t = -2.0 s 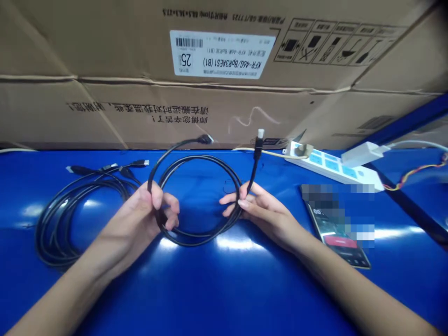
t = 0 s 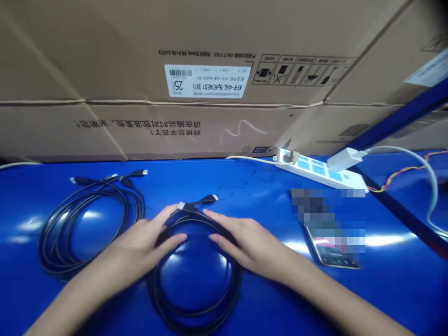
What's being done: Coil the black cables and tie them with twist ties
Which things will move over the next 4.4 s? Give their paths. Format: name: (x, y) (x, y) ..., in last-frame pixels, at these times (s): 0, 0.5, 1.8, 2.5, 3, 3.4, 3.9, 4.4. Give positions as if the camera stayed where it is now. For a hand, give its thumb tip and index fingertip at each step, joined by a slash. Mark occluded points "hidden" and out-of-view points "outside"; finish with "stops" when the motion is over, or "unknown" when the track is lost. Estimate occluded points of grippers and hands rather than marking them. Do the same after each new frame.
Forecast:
black HDMI cable: (195, 269) (189, 262) (177, 235) (179, 245) (184, 237) (181, 238) (178, 238) (173, 237)
black twist tie: (227, 194) (227, 194) (215, 233) (217, 233) (224, 227) (218, 234) (220, 243) (215, 233)
left hand: (182, 234)/(181, 206) (231, 312)/(217, 283) (215, 255)/(217, 269) (197, 240)/(217, 221) (204, 220)/(226, 206) (204, 234)/(225, 220) (219, 235)/(215, 245) (212, 228)/(209, 239)
right hand: (212, 241)/(199, 215) (235, 198)/(228, 190) (223, 235)/(216, 233) (226, 242)/(220, 236) (235, 238)/(228, 232) (232, 239)/(223, 239) (241, 248)/(224, 253) (235, 233)/(222, 232)

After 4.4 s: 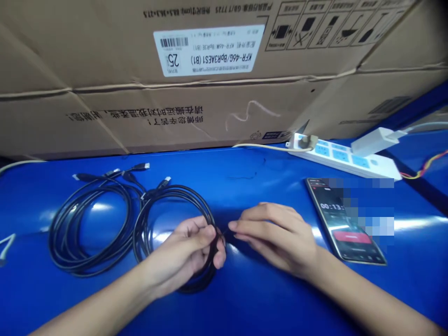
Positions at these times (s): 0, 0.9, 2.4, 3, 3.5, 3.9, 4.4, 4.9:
black HDMI cable: (176, 236) (180, 237) (187, 255) (190, 261) (190, 264) (190, 264) (188, 272) (188, 263)
black twist tie: (223, 232) (226, 233) (223, 242) (220, 246) (219, 244) (222, 244) (218, 268) (219, 258)
left hand: (219, 227)/(216, 237) (234, 247)/(237, 223) (229, 238)/(223, 245) (226, 260)/(225, 243) (232, 263)/(221, 264) (230, 244)/(231, 251) (231, 261)/(220, 229) (229, 257)/(213, 225)
right hand: (245, 232)/(231, 231) (232, 222)/(229, 227) (227, 239)/(220, 226) (236, 240)/(222, 249) (237, 243)/(217, 241) (246, 239)/(220, 241) (226, 252)/(230, 236) (223, 249)/(227, 259)

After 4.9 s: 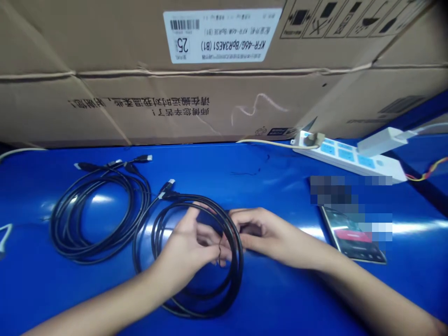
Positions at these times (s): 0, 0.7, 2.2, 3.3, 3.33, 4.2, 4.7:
black HDMI cable: (190, 254) (189, 244) (186, 242) (180, 239) (180, 238) (181, 242) (180, 248)
black twist tie: (221, 250) (232, 228) (230, 227) (229, 233) (229, 232) (231, 237) (229, 251)
left hand: (231, 249)/(216, 218) (238, 239)/(234, 214) (235, 249)/(224, 245) (227, 232)/(216, 231) (226, 232)/(216, 231) (232, 243)/(216, 237) (237, 270)/(235, 228)
right hand: (227, 241)/(229, 251) (238, 211)/(234, 222) (227, 218)/(225, 208) (238, 239)/(230, 238) (239, 237)/(231, 237) (246, 233)/(240, 246) (241, 258)/(232, 270)

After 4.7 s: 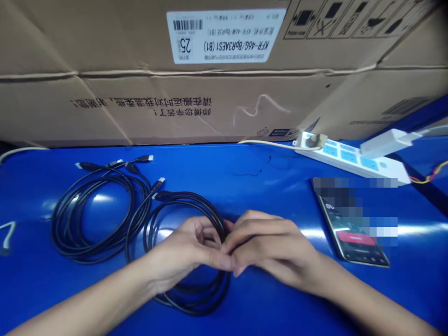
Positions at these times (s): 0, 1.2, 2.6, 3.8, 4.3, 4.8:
black twist tie: (230, 254) (230, 238) (224, 227) (227, 236) (225, 232) (226, 232)
left hand: (239, 273)/(236, 231) (240, 258)/(228, 225) (233, 235)/(215, 214) (238, 251)/(220, 219) (230, 244)/(217, 214) (231, 233)/(222, 217)
right hand: (242, 262)/(233, 274) (248, 242)/(234, 246) (233, 224)/(222, 223) (222, 238)/(239, 246) (243, 231)/(229, 231) (249, 231)/(228, 229)

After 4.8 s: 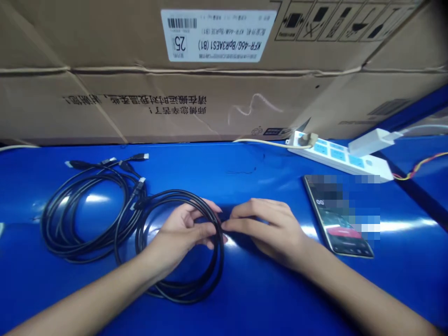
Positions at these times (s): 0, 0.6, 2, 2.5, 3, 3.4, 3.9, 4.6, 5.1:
left hand: (225, 228)/(217, 213) (228, 234)/(221, 218) (225, 235)/(216, 211) (225, 235)/(217, 213) (224, 241)/(215, 213) (225, 235)/(216, 214) (226, 240)/(215, 212) (224, 236)/(214, 212) (223, 234)/(215, 212)
right hand: (243, 225)/(223, 225) (233, 235)/(228, 235) (233, 228)/(224, 231) (230, 228)/(227, 231) (227, 241)/(222, 236) (231, 230)/(227, 231) (229, 237)/(220, 232) (223, 228)/(227, 243) (217, 218)/(226, 233)

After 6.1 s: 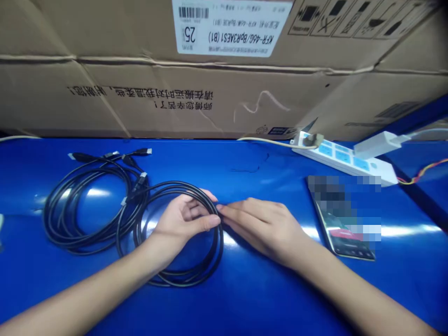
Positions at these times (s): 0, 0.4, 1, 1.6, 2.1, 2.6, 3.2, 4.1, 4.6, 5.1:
black HDMI cable: (173, 232) (174, 234) (173, 235) (175, 234) (182, 218) (183, 208) (125, 231) (190, 220) (192, 226) (193, 231)
black twist tie: (219, 213) (223, 221) (224, 224) (224, 223) (233, 207) (244, 205) hidden hidden hidden hidden
black twist tie: (245, 170) (245, 170) (245, 170) (245, 170) (245, 170) (245, 170) (245, 170) (230, 209) (221, 229) (213, 244)
left hand: (223, 220)/(214, 202) (228, 228)/(218, 206) (230, 232)/(219, 210) (222, 220)/(228, 220) unknown
right hand: (230, 221)/(219, 214) (230, 218)/(221, 223) (222, 226)/(225, 231) (215, 239)/(216, 221) (226, 213)/(224, 201) (238, 206)/(233, 192) (246, 184)/(236, 172) (229, 210)/(225, 209) (226, 225)/(214, 226) (224, 225)/(224, 243)

